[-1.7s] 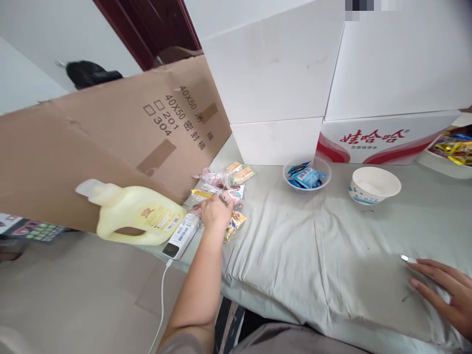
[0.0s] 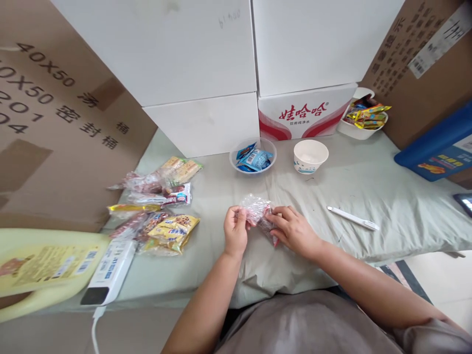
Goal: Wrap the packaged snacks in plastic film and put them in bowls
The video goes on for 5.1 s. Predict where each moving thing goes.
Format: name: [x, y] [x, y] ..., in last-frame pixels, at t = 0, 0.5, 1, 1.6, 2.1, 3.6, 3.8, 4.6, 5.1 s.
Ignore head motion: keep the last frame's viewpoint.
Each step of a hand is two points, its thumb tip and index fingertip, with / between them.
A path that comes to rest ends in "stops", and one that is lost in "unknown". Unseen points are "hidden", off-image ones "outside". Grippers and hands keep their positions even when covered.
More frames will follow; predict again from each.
red-edged snack packet: [262, 218] [273, 225] [294, 225] [297, 232] [298, 234] [311, 263] [298, 266] [252, 140] [250, 144]
clear plastic film: [255, 209] [251, 218] [274, 229] [285, 240] [292, 244] [288, 232] [289, 234] [286, 244] [288, 255]
left hand: [242, 208]/[241, 212] [231, 210]/[221, 205] [258, 238]/[263, 234] [276, 272]/[275, 275] [281, 246]/[283, 226] [299, 271]/[312, 246] [291, 273]/[301, 242] [253, 146]/[251, 132] [295, 218]/[302, 205]
right hand: [274, 229]/[268, 219] [320, 213]/[313, 211] [313, 223]/[305, 214] [341, 225]/[332, 224] [315, 250]/[314, 254] [305, 204]/[298, 204] [305, 205]/[298, 205] [304, 206]/[298, 207] [299, 209]/[295, 203]

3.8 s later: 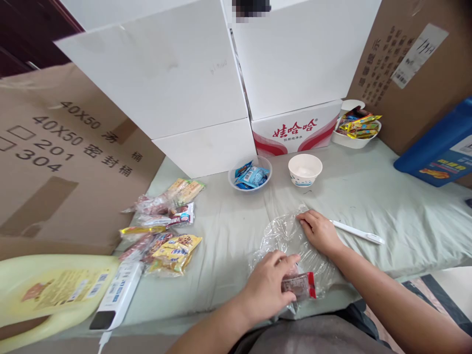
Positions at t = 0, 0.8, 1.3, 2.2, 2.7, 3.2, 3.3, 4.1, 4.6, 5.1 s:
red-edged snack packet: [298, 286] [248, 159] [245, 163] stops
clear plastic film: [289, 251] [286, 263] [289, 274] [285, 249] [287, 242] [278, 235] [278, 235] [290, 232] [271, 241] [267, 241]
left hand: [292, 295]/[300, 260] [249, 165]/[247, 152] [288, 235]/[295, 221] [250, 292]/[254, 299] [260, 273]/[252, 245] [243, 224]/[243, 226] [242, 221]/[242, 224] [278, 250]/[279, 228] [249, 228]/[252, 230] [242, 225]/[244, 225]
right hand: [303, 219]/[297, 219] [302, 220]/[296, 222] [297, 224]/[293, 217] [337, 279]/[337, 281] [333, 240]/[328, 242] [315, 217]/[313, 216] [313, 216]/[312, 216] [314, 209]/[317, 210] [292, 245]/[287, 223] [293, 245]/[287, 222]

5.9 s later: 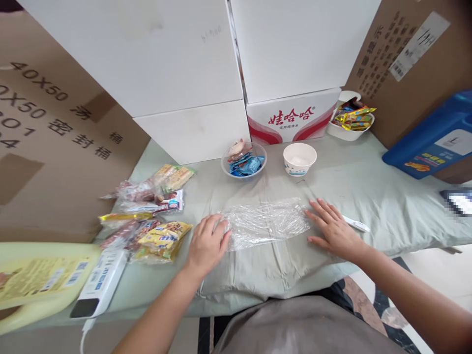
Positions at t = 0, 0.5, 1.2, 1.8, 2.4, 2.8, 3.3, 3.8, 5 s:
clear plastic film: [265, 222] [264, 217] [262, 212] [269, 232] [267, 225] [271, 229] [264, 221] [261, 217] [266, 206]
left hand: [228, 231]/[229, 225] [218, 236]/[223, 235] [253, 223]/[254, 207] [284, 264]/[288, 250] [273, 257]/[267, 227] [268, 228]/[268, 227] [261, 221]/[263, 218] [251, 220]/[255, 203] [260, 218]/[266, 215]
right hand: [306, 235]/[303, 212] [309, 224]/[304, 225] [279, 231]/[275, 208] [310, 273]/[295, 270] [259, 208]/[254, 200] [258, 209]/[256, 201] [275, 246]/[268, 237] [261, 208]/[262, 209] [270, 200]/[265, 199]

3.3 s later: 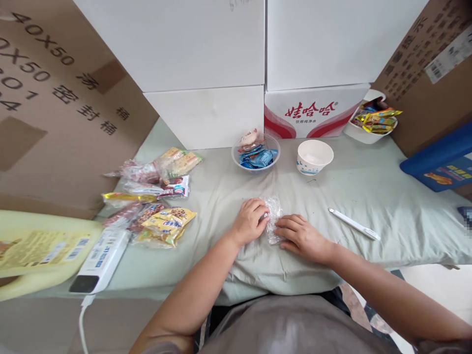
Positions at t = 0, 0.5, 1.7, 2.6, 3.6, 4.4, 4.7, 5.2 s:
clear plastic film: [272, 218] [268, 214] [275, 203] [316, 156] stops
brown snack packet: [145, 174] [145, 174] [145, 174] [145, 174] [146, 175] [229, 167] [277, 208] [272, 209]
clear plastic film: [146, 172] [146, 172] [146, 172] [146, 172] [147, 174] [227, 164] [276, 205] [275, 206]
left hand: [268, 217]/[270, 214] [259, 215]/[265, 198] [268, 214]/[274, 212] [313, 189]/[315, 185] [160, 167]/[146, 157] [221, 171]/[214, 164] [273, 208]/[269, 201] [275, 225]/[274, 202]
right hand: [282, 244]/[275, 234] [269, 204]/[270, 206] [279, 197]/[274, 195] [285, 190]/[280, 190] [284, 191]/[282, 193] [283, 190]/[281, 191] [314, 207]/[310, 198] [281, 217]/[276, 212]

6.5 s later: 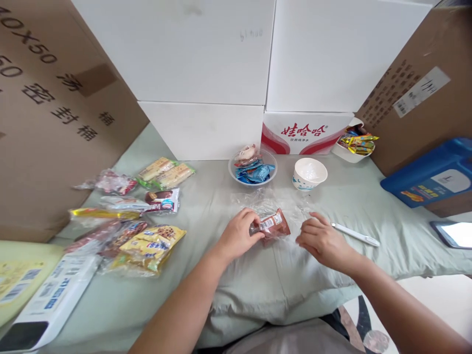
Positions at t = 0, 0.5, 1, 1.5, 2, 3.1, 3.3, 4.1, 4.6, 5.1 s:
brown snack packet: [273, 226] [273, 239] [275, 147] [266, 156] stops
clear plastic film: [277, 211] [274, 223] [278, 233] [278, 237] [278, 246] [273, 240] [275, 240] [274, 248] [283, 241] [282, 235]
left hand: [263, 232]/[259, 227] [268, 242]/[264, 235] [270, 250]/[271, 237] [264, 232]/[268, 230] [253, 223]/[254, 216] [231, 225]/[230, 218] [233, 223]/[231, 216] [237, 266]/[236, 232] [228, 238]/[230, 236] [263, 241]/[264, 219]
right hand: [301, 241]/[298, 247] [280, 240]/[267, 225] [272, 149]/[279, 145] [275, 162]/[271, 151] [318, 258]/[308, 236] [301, 223]/[297, 220] [301, 225]/[298, 220] [301, 275]/[296, 242] [320, 244]/[313, 243] [292, 251]/[289, 227]

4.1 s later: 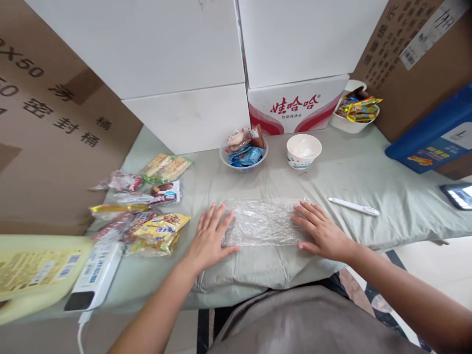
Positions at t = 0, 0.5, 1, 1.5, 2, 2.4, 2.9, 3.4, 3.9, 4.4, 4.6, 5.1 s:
clear plastic film: [263, 223] [268, 216] [268, 210] [269, 223] [281, 230] [274, 212] [277, 217] [276, 213] [275, 216] [269, 208] stops
left hand: [238, 243]/[234, 214] [225, 219]/[228, 218] [258, 220]/[258, 199] [257, 237]/[259, 224] [284, 269]/[280, 232] [277, 255]/[280, 232] [270, 209]/[271, 211] [269, 211]/[275, 206] [273, 219]/[277, 201] [260, 207]/[265, 192] [266, 209]/[268, 198] [267, 210]/[266, 198]
right hand: [297, 246]/[291, 218] [313, 217]/[308, 217] [287, 226]/[283, 205] [310, 262]/[300, 239] [304, 243]/[292, 244] [269, 202]/[264, 192] [276, 193]/[272, 185] [285, 239]/[276, 235] [283, 236]/[277, 239] [271, 198]/[273, 200] [271, 198]/[274, 201] [274, 206]/[270, 203]

